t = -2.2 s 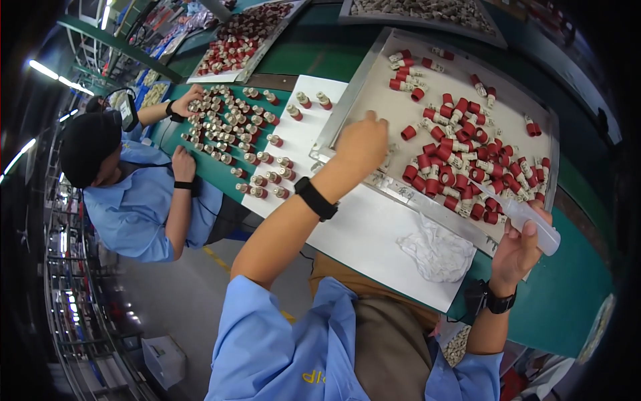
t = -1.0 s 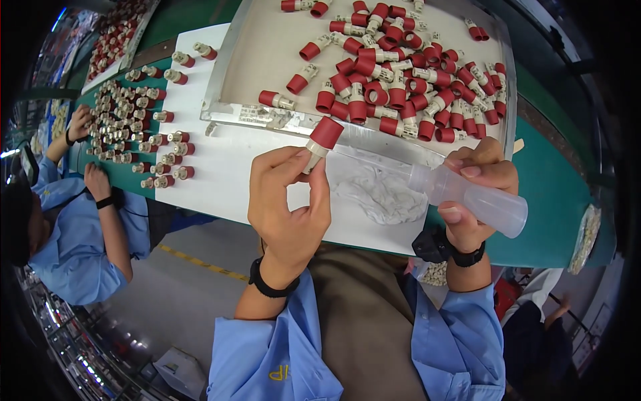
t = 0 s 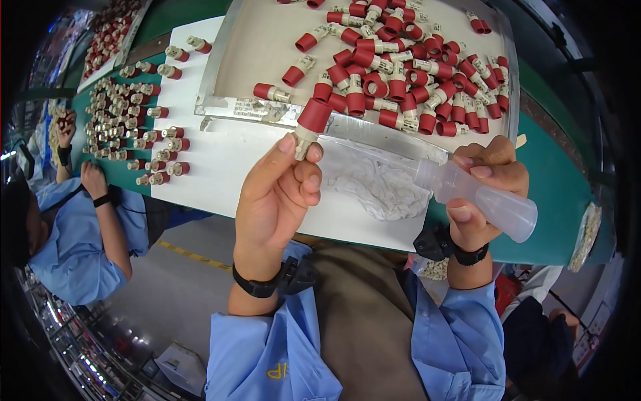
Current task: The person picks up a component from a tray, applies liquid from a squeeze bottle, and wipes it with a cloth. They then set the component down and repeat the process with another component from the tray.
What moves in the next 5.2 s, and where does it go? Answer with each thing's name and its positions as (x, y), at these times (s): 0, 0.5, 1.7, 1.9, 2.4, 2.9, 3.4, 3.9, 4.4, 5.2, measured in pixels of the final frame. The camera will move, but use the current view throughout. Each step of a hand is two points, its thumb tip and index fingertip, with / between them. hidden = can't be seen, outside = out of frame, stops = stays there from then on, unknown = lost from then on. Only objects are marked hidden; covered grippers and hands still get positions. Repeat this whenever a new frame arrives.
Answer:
translucent squeeze bottle: (483, 198) (500, 182) (516, 143) (514, 136) (520, 148) (491, 192) (480, 196) (481, 197) (482, 199) (522, 179)
red-capped white component: (311, 125) (261, 118) (194, 58) stops
red-capped white component: (311, 39) (311, 39) hidden hidden (283, 60) (304, 128) (312, 130) (305, 123) (310, 121) (180, 119)
left hand: (277, 136)/(306, 132) (233, 135)/(257, 122) (329, 37)/(324, 29) (318, 43)/(318, 36) (278, 65)/(274, 59) (301, 151)/(287, 140) (310, 155)/(298, 142) (304, 149)/(283, 134) (282, 136)/(294, 129) (179, 134)/(177, 127)
right hand: (434, 217)/(474, 168) (492, 205)/(500, 156) (522, 146)/(518, 120) (522, 141)/(516, 116) (522, 151)/(521, 124) (468, 209)/(489, 159) (434, 207)/(472, 167) (439, 210)/(478, 169) (438, 210)/(478, 169) (527, 199)/(528, 151)

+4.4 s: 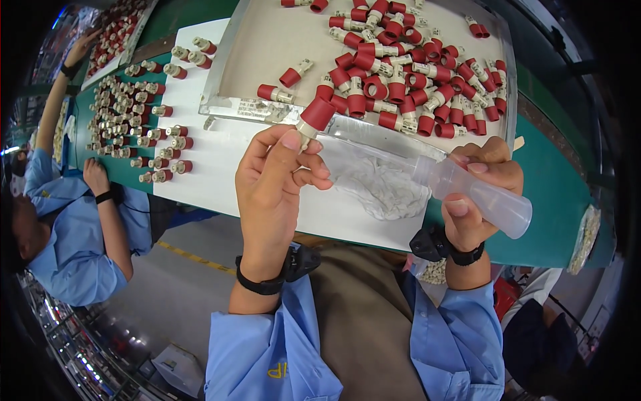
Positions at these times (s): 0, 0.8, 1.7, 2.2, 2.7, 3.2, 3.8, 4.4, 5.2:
translucent squeeze bottle: (479, 195) (517, 176) (505, 146) (504, 141) (508, 159) (483, 200) (479, 201) (480, 199) (513, 177)
red-capped white component: (314, 121) (186, 118) (173, 85) stops
red-capped white component: (295, 73) (295, 73) (295, 73) (293, 84) (290, 96) (321, 128) (315, 126) (316, 120) (287, 110)
left hand: (286, 136)/(297, 129) (185, 132)/(183, 126) (275, 63)/(265, 50) (297, 67)/(292, 59) (282, 115)/(275, 102) (312, 151)/(303, 144) (312, 151)/(287, 137) (295, 136)/(294, 127) (254, 124)/(279, 126)
right hand: (437, 206)/(475, 168) (522, 196)/(523, 149) (511, 155)/(506, 120) (510, 146)/(504, 116) (511, 166)/(509, 129) (444, 216)/(476, 174) (434, 209)/(471, 172) (434, 207)/(472, 169) (509, 199)/(513, 149)

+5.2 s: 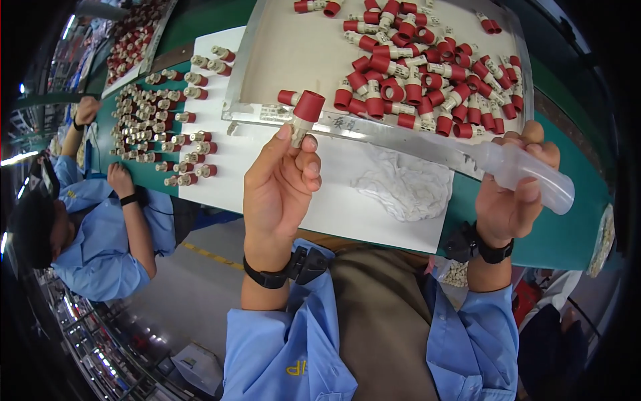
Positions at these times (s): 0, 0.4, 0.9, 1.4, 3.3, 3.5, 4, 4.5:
translucent squeeze bottle: (528, 174) (520, 156) (515, 154) (513, 146) (479, 200) (475, 201) (475, 205) (481, 208)
red-capped white component: (304, 115) (286, 118) (214, 89) stops
red-capped white component: (291, 98) (291, 98) (291, 98) hidden (317, 135) (323, 138) (324, 138) (320, 134)
left hand: (273, 129)/(297, 131) (257, 132)/(271, 127) (212, 85)/(206, 76) (296, 97)/(302, 88) (317, 155)/(302, 144) (321, 157)/(309, 147) (324, 159)/(309, 149) (320, 155)/(304, 141)
right hand: (524, 197)/(527, 145) (517, 162)/(515, 124) (503, 155)/(507, 124) (503, 146)/(509, 118) (434, 225)/(483, 181) (430, 225)/(479, 184) stops

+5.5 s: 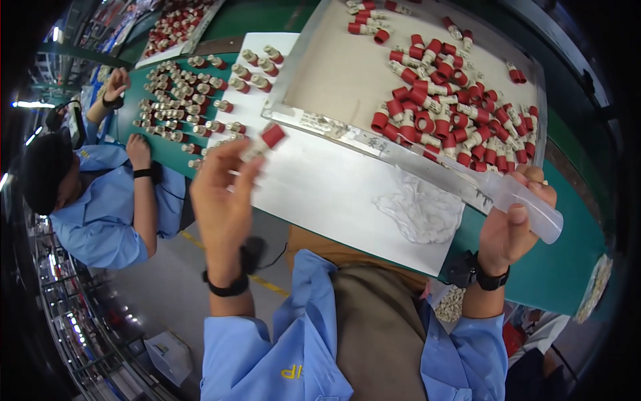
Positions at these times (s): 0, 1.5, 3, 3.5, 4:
translucent squeeze bottle: (523, 205) (536, 185) (494, 229) stops
red-capped white component: (263, 142) (239, 103) stops
red-capped white component: (381, 118) (368, 119) (370, 153) (374, 149) (357, 149)
left hand: (256, 157)/(252, 144) (365, 111)/(364, 100) (360, 170)/(348, 156) (342, 155)/(355, 152) (330, 153)/(348, 155)
right hand: (511, 218)/(530, 182) (531, 182)/(543, 161) (455, 232)/(497, 208) (456, 231)/(498, 206) (464, 230)/(500, 201)

